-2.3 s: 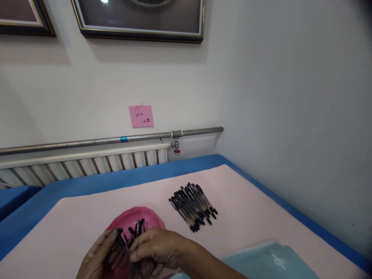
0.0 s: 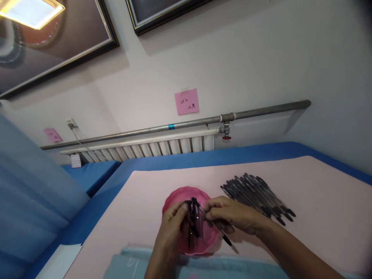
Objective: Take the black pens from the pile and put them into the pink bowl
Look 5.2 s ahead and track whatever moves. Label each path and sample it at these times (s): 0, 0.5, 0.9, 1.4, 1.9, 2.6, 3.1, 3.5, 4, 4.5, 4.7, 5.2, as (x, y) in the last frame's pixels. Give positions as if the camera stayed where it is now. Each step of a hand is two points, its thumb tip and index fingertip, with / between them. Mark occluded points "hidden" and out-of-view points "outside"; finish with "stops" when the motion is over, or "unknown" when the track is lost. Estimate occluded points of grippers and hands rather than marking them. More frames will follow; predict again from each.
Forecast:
black pen with clear barrel: (219, 229) (210, 226) (203, 201) (204, 198) (202, 199) (200, 214) stops
black pen with clear barrel: hidden hidden hidden hidden hidden hidden hidden hidden hidden hidden (231, 202) (217, 204)
left hand: (188, 204)/(190, 209) (176, 197)/(172, 209) (203, 218)/(198, 223) (200, 214)/(201, 226) (203, 216)/(198, 225) (186, 214)/(185, 222) (187, 215)/(187, 222) (183, 211)/(185, 218) (174, 205)/(176, 210) (176, 208)/(178, 212) (177, 207)/(179, 212) (182, 204)/(185, 209)
right hand: (209, 217)/(209, 218) (207, 224)/(207, 223) (201, 199)/(203, 201) (201, 196)/(204, 199) (201, 197)/(203, 201) (210, 199)/(209, 202) (233, 202)/(234, 201) (240, 201)/(235, 202) (237, 205)/(234, 206) (237, 205)/(233, 204) (238, 205)/(234, 206) (220, 202)/(216, 208)

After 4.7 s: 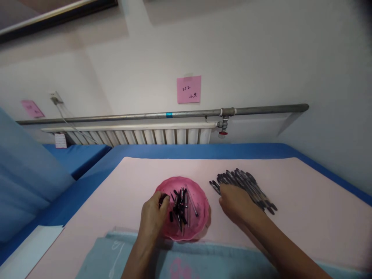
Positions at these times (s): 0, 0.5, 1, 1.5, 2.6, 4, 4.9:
black pen with clear barrel: (221, 194) (209, 195) (203, 223) (197, 222) (189, 219) (199, 211) (196, 203)
left hand: (168, 195)/(170, 200) (174, 193)/(176, 198) (160, 184)/(160, 194) (176, 193)/(178, 198) (173, 191)/(173, 193) (169, 190)/(167, 195) (167, 190)/(164, 197)
right hand: (227, 197)/(223, 198) (212, 193)/(207, 198) (198, 216)/(195, 220) (193, 213)/(191, 214) (185, 215)/(190, 215) (195, 211)/(197, 208) (197, 206)/(196, 206)

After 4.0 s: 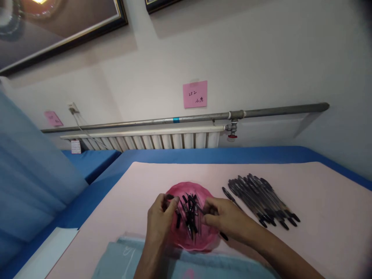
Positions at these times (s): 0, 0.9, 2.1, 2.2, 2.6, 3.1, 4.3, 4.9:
black pen with clear barrel: (211, 220) (208, 211) (207, 197) (207, 197) (210, 194) (206, 202) (194, 216) (204, 212)
left hand: (179, 197)/(176, 201) (177, 196)/(174, 203) (205, 216)/(201, 224) (204, 215)/(201, 226) (202, 214)/(199, 228) (186, 206)/(185, 212) (157, 189)/(154, 189) (176, 195)/(174, 190)
right hand: (207, 220)/(209, 217) (208, 214)/(208, 214) (202, 197)/(206, 200) (202, 198)/(206, 200) (204, 194)/(207, 196) (204, 209)/(204, 207) (206, 226)/(207, 233) (206, 203)/(202, 199)

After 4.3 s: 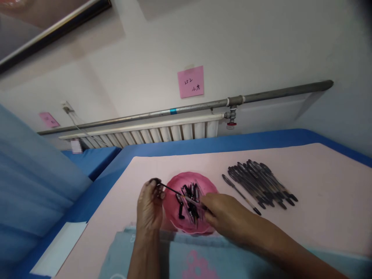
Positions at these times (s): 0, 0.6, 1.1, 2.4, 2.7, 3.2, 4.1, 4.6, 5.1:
black pen with clear barrel: (195, 203) (205, 199) hidden hidden hidden hidden hidden hidden hidden
black pen with clear barrel: (241, 194) (241, 194) (241, 194) (203, 209) (207, 223) (213, 214) (200, 217) (200, 219) (202, 221)
left hand: (157, 180)/(155, 181) (176, 185)/(175, 181) (170, 184)/(147, 169) (185, 186)/(186, 188) (173, 180)/(170, 190) (179, 185)/(178, 189) (180, 185)/(178, 191) (181, 185)/(179, 191) (178, 183)/(174, 190)
right hand: (206, 211)/(208, 218) (206, 190)/(203, 186) (230, 162)/(240, 139) (208, 209)/(202, 210) (206, 218)/(202, 215) (208, 207)/(207, 206) (197, 215)/(200, 213) (196, 211)/(196, 209) (198, 218)/(199, 212)

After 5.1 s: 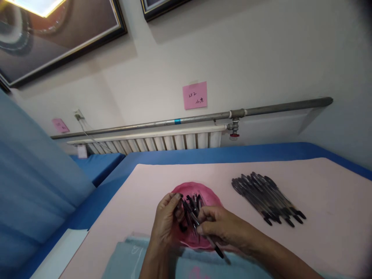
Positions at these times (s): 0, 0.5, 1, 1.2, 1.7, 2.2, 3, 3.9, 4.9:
black pen with clear barrel: (205, 233) (220, 224) (207, 227) (208, 227) (222, 223) (208, 201) (210, 196) (209, 200) (203, 213)
thin black ink refill: hidden hidden (188, 201) (188, 202) (170, 198) hidden hidden hidden hidden
left hand: (181, 193)/(177, 201) (174, 193)/(172, 201) (184, 195)/(183, 206) (186, 197)/(185, 204) (169, 192)/(166, 201) (205, 215)/(201, 218) (209, 215)/(204, 223) (195, 204)/(195, 209) (181, 200)/(180, 203)
right hand: (201, 231)/(202, 225) (213, 219)/(211, 219) (206, 224)/(205, 223) (205, 225)/(204, 224) (220, 221)/(218, 224) (205, 200)/(207, 202) (206, 193)/(209, 198) (207, 201)/(209, 202) (208, 211)/(206, 211)

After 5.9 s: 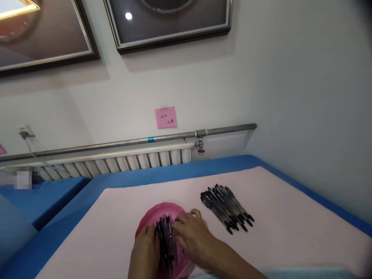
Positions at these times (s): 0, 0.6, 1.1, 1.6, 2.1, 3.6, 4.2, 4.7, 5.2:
black pen with clear barrel: hidden hidden (214, 219) (196, 239) (204, 247) (199, 254) (195, 240) (198, 232) (198, 240)
left hand: (154, 232)/(159, 232) (176, 230)/(177, 228) (189, 214)/(189, 210) (175, 208)/(174, 217) (175, 216)/(174, 224) (181, 219)/(179, 227) (167, 212)/(164, 222) (175, 222)/(171, 226) (190, 222)/(185, 228)
right hand: (181, 226)/(175, 227) (222, 211)/(216, 213) (221, 219)/(215, 222) (203, 246)/(197, 248) (206, 248)/(201, 249) (200, 256)/(200, 255) (205, 251)/(207, 254) (205, 245)/(206, 247) (203, 251)/(204, 251)

